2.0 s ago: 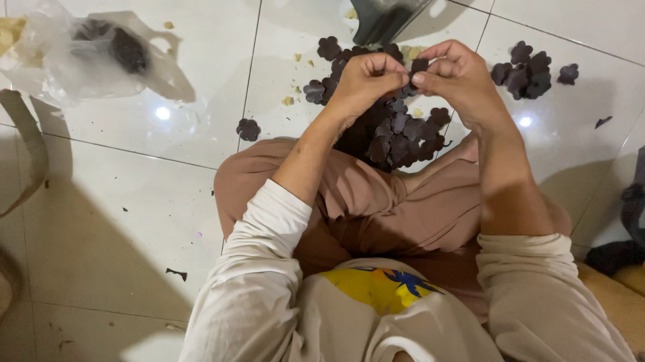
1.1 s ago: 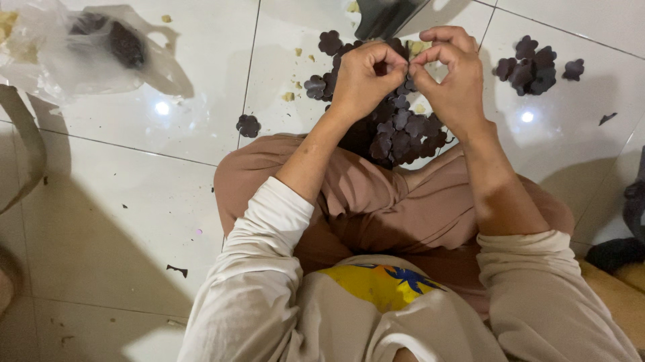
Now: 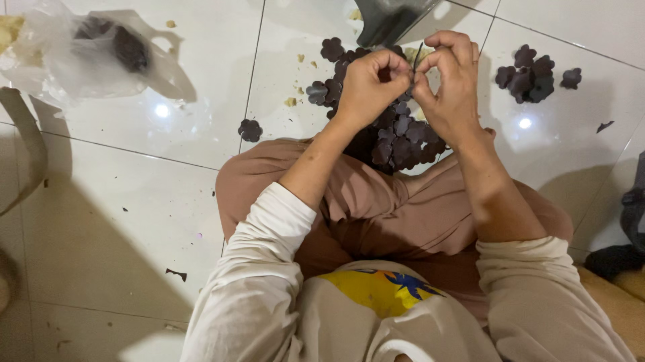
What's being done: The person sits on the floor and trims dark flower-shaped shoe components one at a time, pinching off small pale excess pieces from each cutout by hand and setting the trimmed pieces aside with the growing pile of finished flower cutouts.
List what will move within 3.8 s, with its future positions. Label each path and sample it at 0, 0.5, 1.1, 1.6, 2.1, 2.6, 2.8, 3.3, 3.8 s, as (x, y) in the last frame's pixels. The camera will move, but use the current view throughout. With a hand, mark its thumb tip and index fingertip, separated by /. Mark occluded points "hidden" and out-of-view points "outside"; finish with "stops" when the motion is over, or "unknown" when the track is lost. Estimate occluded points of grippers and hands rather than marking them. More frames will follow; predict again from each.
dark flower-shaped cutout: (416, 60) (414, 64) (415, 62) (414, 68) (418, 79) (425, 66) (423, 66) (412, 60) (411, 64)
left hand: (407, 76)/(406, 72) (408, 77)/(400, 80) (407, 77)/(400, 76) (408, 75)/(404, 87) (410, 80)/(416, 88) (415, 71)/(417, 69) (416, 67)/(415, 69) (409, 67)/(405, 64) (406, 68)/(400, 68)
right hand: (419, 77)/(426, 75) (416, 80)/(422, 76) (418, 82)/(425, 81) (421, 85)/(420, 84) (430, 89)/(428, 91) (433, 79)/(433, 81) (432, 76)/(433, 78) (414, 73)/(417, 62) (420, 69)/(419, 61)

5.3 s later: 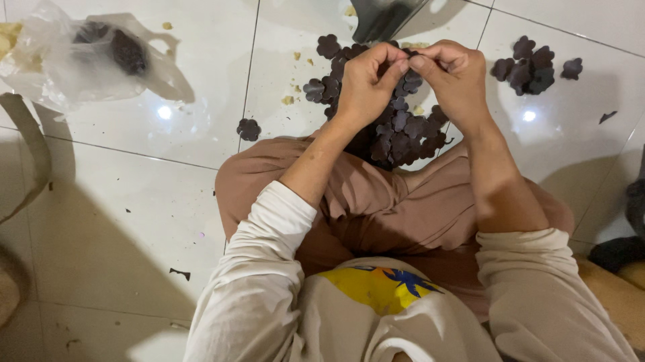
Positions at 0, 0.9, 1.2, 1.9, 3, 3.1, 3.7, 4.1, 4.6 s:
dark flower-shaped cutout: (410, 57) (417, 80) (418, 87) (419, 69) hidden hidden hidden hidden hidden
pile of dark flower cutouts: (393, 125) (393, 125) (393, 125) (393, 125) (380, 107) (381, 107) (387, 112) stops
dark flower-shaped cutout: hidden hidden hidden hidden hidden hidden (380, 77) (397, 83) (407, 72)
left hand: (406, 62)/(403, 62) (410, 78)/(409, 79) (404, 83)/(411, 84) (405, 61)/(407, 65) (350, 117)/(353, 74) (352, 110)/(357, 71) (375, 79)/(370, 76) (390, 86)/(386, 82) (399, 72)/(393, 80)
right hand: (414, 58)/(412, 54) (430, 72)/(424, 79) (438, 79)/(432, 83) (431, 68)/(431, 66) (401, 147)/(410, 106) (401, 135)/(406, 100) (406, 98)/(411, 95) (414, 87)/(415, 83) (414, 76)/(414, 71)

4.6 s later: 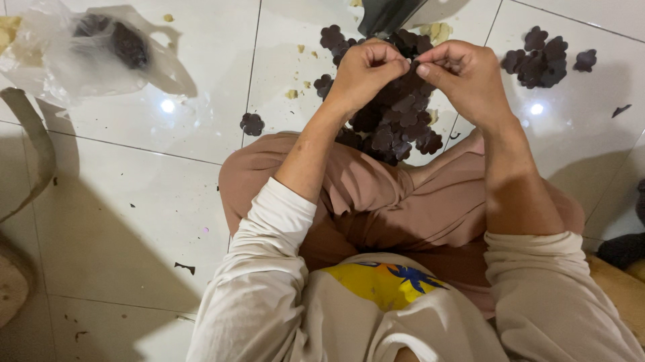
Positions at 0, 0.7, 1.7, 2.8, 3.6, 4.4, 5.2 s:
dark flower-shaped cutout: (413, 64) (418, 56) (422, 50) (519, 52) hidden hidden hidden
left hand: (405, 65)/(399, 72) (413, 66)/(409, 61) (411, 54)/(412, 49) (386, 88)/(409, 63) (403, 61)/(408, 61) (408, 64)/(406, 62) (408, 64)/(406, 64)
right hand: (420, 68)/(420, 64) (423, 64)/(424, 60) (419, 63)/(430, 45) (503, 54)/(508, 46) (419, 71)/(419, 63) (422, 63)/(422, 61) (426, 62)/(426, 56)

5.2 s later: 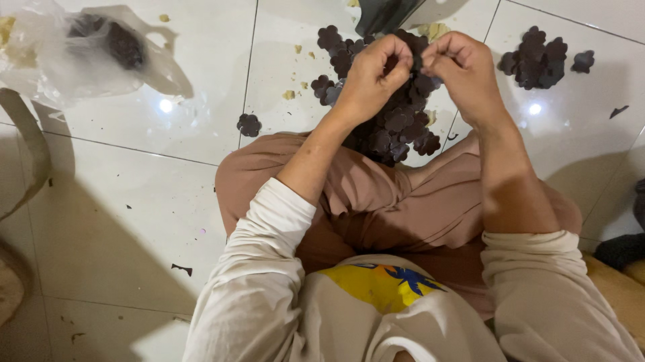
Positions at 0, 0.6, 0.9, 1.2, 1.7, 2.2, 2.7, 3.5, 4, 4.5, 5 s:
dark flower-shaped cutout: (417, 60) (421, 51) (422, 59) (484, 27) (510, 46) hidden hidden hidden hidden hidden hidden
dark flower-shaped cutout: (415, 60) (419, 51) (418, 57) (383, 18) (510, 46) hidden hidden hidden hidden hidden hidden
dark flower-shaped cutout: hidden hidden hidden hidden hidden (402, 67) (415, 59) (421, 48) (426, 49) (429, 51) (432, 51)
dark flower-shaped cutout: hidden hidden hidden hidden hidden (400, 67) (413, 59) (420, 48) (425, 49) stops
left hand: (406, 64)/(404, 64) (422, 68)/(415, 54) (413, 57)/(411, 59) (372, 23)/(375, 27) (370, 79)/(360, 61) (393, 73)/(384, 70) (409, 62)/(408, 60) (414, 67)/(414, 47) (414, 68)/(418, 44) (430, 67)/(424, 51) (418, 51)/(421, 47)
right hand: (425, 62)/(424, 56) (425, 59)/(426, 57) (428, 60)/(428, 57) (492, 30)/(486, 37) (520, 40)/(527, 36) (418, 79)/(419, 64) (423, 58)/(434, 46) (422, 63)/(435, 44) (424, 61)/(438, 44) (435, 57)/(454, 45) (444, 56)/(465, 37)

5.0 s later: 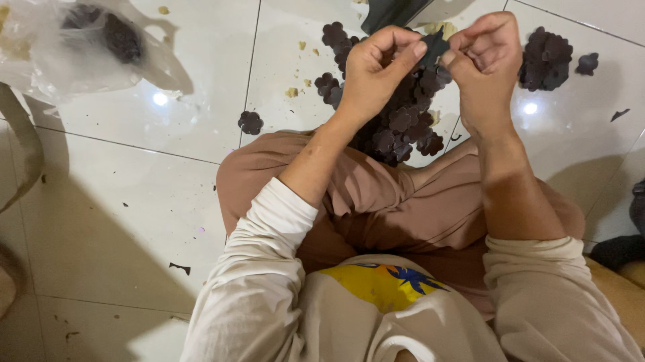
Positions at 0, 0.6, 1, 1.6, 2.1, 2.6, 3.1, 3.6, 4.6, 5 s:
dark flower-shaped cutout: (434, 49) (467, 31) (483, 51) hidden hidden hidden hidden hidden hidden hidden
dark flower-shaped cutout: (430, 49) (404, 22) (483, 51) hidden hidden hidden hidden hidden hidden hidden
dark flower-shaped cutout: hidden hidden hidden (407, 81) (412, 59) (413, 59) (415, 57) (416, 54) (423, 49) (422, 62)
left hand: (421, 49)/(424, 45) (390, 23)/(393, 18) (420, 92)/(423, 70) (407, 89)/(401, 82) (408, 62)/(403, 60) (407, 61)/(407, 58) (408, 57)/(406, 56) (408, 61)/(405, 58) (414, 57)/(412, 54) (413, 52)/(412, 52)
right hand: (447, 55)/(468, 36) (470, 36)/(469, 24) (496, 46)/(495, 48) (460, 69)/(459, 61) (413, 67)/(417, 59) (414, 64)/(418, 60) (418, 60)/(421, 57) (417, 66)/(423, 54) (423, 61)/(434, 43) (437, 58)/(438, 54)

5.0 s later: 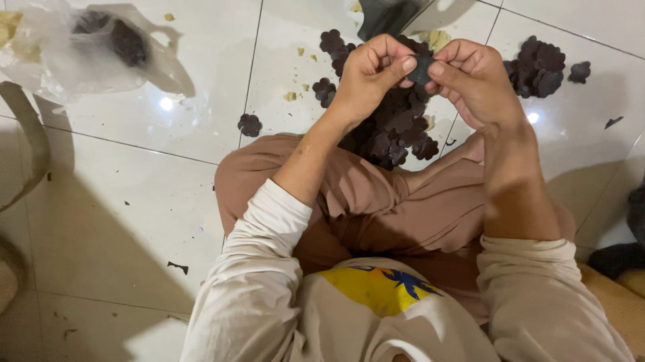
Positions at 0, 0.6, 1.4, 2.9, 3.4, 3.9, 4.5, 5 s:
dark flower-shaped cutout: hidden hidden (384, 65) (413, 66) (415, 72) (414, 71) (422, 68) (423, 60)
left hand: (411, 60)/(410, 60) (400, 64)/(401, 63) (380, 73)/(373, 69) (406, 64)/(405, 66) (407, 69)/(402, 68) (407, 74)/(398, 75) (412, 62)/(412, 68) (411, 59)/(412, 65)
right hand: (435, 66)/(435, 62) (428, 78)/(431, 73) (416, 81)/(421, 63) (417, 71)/(418, 67) (421, 68)/(424, 66) (420, 77)/(422, 76) (434, 72)/(430, 68) (431, 59)/(431, 61)

